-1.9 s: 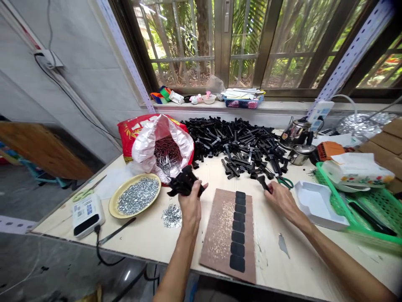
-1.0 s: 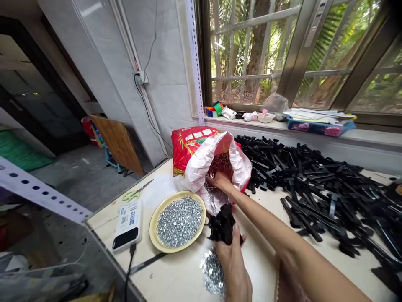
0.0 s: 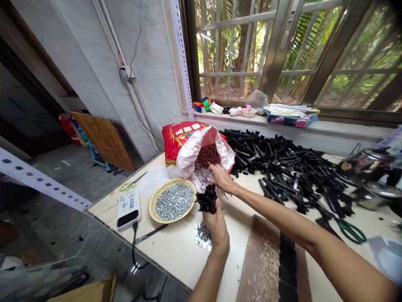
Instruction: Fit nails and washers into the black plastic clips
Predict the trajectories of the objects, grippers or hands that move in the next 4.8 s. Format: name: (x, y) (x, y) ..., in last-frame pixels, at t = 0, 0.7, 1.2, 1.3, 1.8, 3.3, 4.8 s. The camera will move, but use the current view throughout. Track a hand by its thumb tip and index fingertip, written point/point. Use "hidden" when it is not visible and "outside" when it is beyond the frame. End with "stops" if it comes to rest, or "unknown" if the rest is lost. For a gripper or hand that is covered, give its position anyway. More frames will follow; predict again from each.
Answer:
bunch of black plastic clips: (212, 206) (218, 217) (224, 222) (225, 223) (221, 223) (215, 220) (226, 220)
handful of long nails: (217, 185) (244, 200) (259, 209) (261, 210) (256, 211) (249, 200) (249, 200)
right hand: (211, 180)/(209, 173) (240, 186)/(239, 186) (267, 199)/(266, 197) (267, 201)/(265, 197) (255, 205)/(251, 200) (247, 217)/(248, 220) (255, 193)/(254, 196)

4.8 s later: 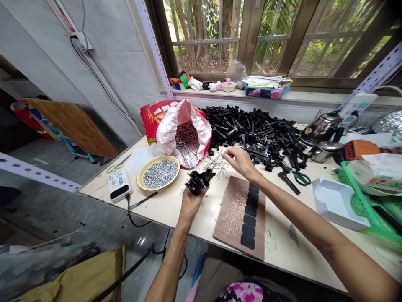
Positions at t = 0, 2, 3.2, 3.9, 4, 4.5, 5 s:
bunch of black plastic clips: (200, 180) (199, 176) (216, 169) (215, 159) (218, 161) (220, 159) (221, 160)
left hand: (210, 189)/(205, 181) (211, 183)/(206, 175) (229, 173)/(223, 167) (222, 157)/(220, 153) (224, 160)/(220, 154) (220, 160)/(216, 153) (222, 167)/(219, 156)
right hand: (223, 157)/(223, 160) (225, 161)/(225, 163) (226, 167)/(221, 176) (221, 158)/(217, 155) (221, 158)/(217, 156) (223, 156)/(217, 156) (224, 159)/(227, 152)

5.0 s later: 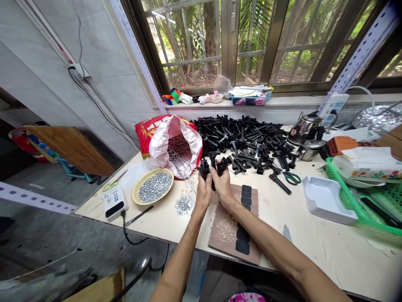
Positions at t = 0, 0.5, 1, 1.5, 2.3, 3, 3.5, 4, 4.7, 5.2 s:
bunch of black plastic clips: (213, 168) (210, 170) (205, 174) (204, 170) (209, 176) stops
black plastic clip with nail: hidden hidden hidden hidden (225, 194) (249, 195) (251, 197) (247, 198) (272, 204) (272, 202)
left hand: (212, 175)/(208, 164) (214, 175)/(209, 168) (208, 173)/(207, 175) (205, 173)/(211, 177) (203, 200)/(204, 200) (215, 194)/(215, 194) (218, 193)/(218, 192) (228, 195)/(228, 195) (242, 199)/(241, 198) (240, 195)/(243, 197)
right hand: (213, 167)/(216, 160) (208, 169)/(207, 165) (209, 170)/(209, 165) (208, 195)/(199, 201) (219, 197)/(214, 194) (225, 195)/(221, 194) (227, 197)/(226, 195) (238, 197)/(237, 201) (254, 202)/(249, 200) (256, 198)/(253, 198)

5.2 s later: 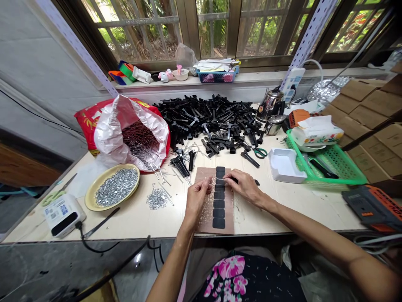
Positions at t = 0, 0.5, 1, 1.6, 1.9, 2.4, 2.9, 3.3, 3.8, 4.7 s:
black plastic clip with nail: (241, 180) (250, 172) (251, 186) (279, 191) hidden hidden hidden hidden hidden hidden
black plastic clip with nail: hidden hidden hidden hidden hidden hidden hidden (195, 172) (192, 194) (194, 193)
left hand: (210, 180)/(214, 181) (205, 181)/(207, 183) (204, 181)/(205, 181) (206, 181)/(207, 180) (206, 181)/(208, 181) (160, 204)/(163, 199) (158, 207)/(161, 204) (161, 212)/(164, 207) (166, 206)/(168, 208) (171, 198)/(172, 192)
right hand: (227, 179)/(224, 180) (228, 179)/(227, 181) (225, 188)/(224, 194) (250, 203)/(249, 206) (340, 259)/(326, 249) (194, 173)/(196, 174) (187, 172)/(189, 174) (195, 173)/(186, 174) (184, 197)/(180, 197) (184, 197)/(181, 195)

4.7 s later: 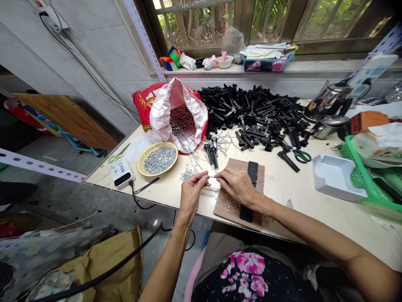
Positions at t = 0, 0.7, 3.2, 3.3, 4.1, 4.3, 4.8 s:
black plastic clip with nail: (229, 179) (244, 185) hidden hidden hidden hidden hidden
black plastic clip with nail: hidden hidden hidden hidden hidden (218, 159) (227, 182)
left hand: (208, 177)/(207, 173) (214, 177)/(213, 174) (224, 179)/(220, 173) (211, 181)/(210, 178) (193, 188)/(196, 189) (194, 187)/(196, 189) (206, 179)/(203, 178)
right hand: (219, 180)/(215, 177) (222, 181)/(222, 181) (360, 256)/(348, 249) (300, 206)/(289, 205) (211, 166)/(210, 169) (212, 160)/(206, 159) (219, 183)/(214, 181)

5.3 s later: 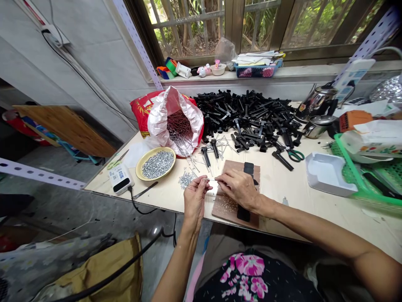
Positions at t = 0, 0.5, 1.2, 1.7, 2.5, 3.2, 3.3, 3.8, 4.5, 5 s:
black plastic clip with nail: (242, 180) (243, 185) (247, 189) (267, 183) (287, 185) hidden hidden hidden hidden hidden
black plastic clip with nail: (206, 157) (206, 157) (206, 157) (206, 157) (206, 157) (206, 157) (206, 157) (206, 157) (206, 155) (219, 179)
left hand: (208, 179)/(206, 177) (210, 180)/(209, 178) (212, 181)/(211, 179) (223, 179)/(221, 174) (226, 181)/(219, 174) (225, 183)/(220, 175) (224, 183)/(220, 176) (194, 189)/(196, 185) (196, 181)/(196, 182) (196, 179)/(197, 181)
right hand: (220, 182)/(218, 181) (219, 183)/(220, 183) (220, 185)/(220, 184) (252, 177)/(250, 177) (256, 183)/(254, 187) (348, 254)/(341, 256) (382, 274)/(368, 263) (216, 171)/(215, 173) (204, 157)/(200, 159) (212, 178)/(204, 176)

